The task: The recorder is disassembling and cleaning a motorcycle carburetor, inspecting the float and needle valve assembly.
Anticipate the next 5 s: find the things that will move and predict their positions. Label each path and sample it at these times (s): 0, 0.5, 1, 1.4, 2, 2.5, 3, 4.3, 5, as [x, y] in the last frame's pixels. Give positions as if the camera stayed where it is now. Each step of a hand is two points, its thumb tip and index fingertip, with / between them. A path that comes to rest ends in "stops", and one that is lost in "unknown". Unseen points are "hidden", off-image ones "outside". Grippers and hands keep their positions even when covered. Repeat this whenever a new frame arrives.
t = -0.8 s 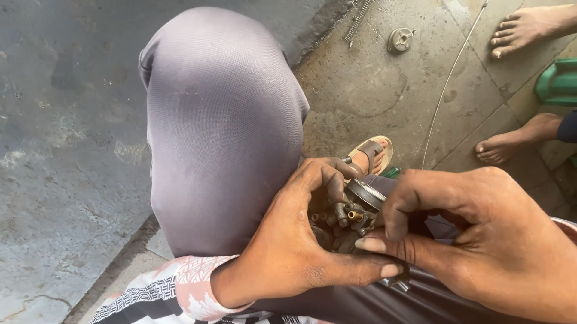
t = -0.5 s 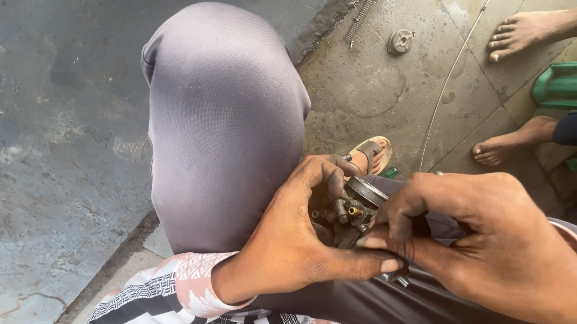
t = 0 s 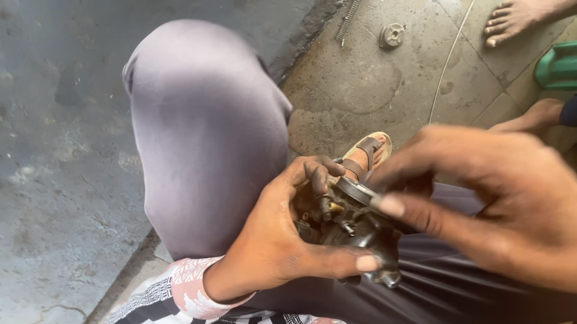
metal motorcycle carburetor: [353, 229] [367, 211] [351, 202] [341, 208] [374, 206] [386, 216] [391, 227] [403, 234] [408, 228]
small metal screw: hidden hidden hidden hidden hidden outside [407, 272] [406, 275] hidden
left hand: [373, 265]/[335, 187] [346, 212]/[331, 165] [314, 191]/[324, 189] [291, 195]/[317, 193] [354, 194]/[354, 163] [367, 165]/[375, 161] [382, 194]/[375, 165] [381, 217]/[375, 169] [398, 231]/[381, 171]

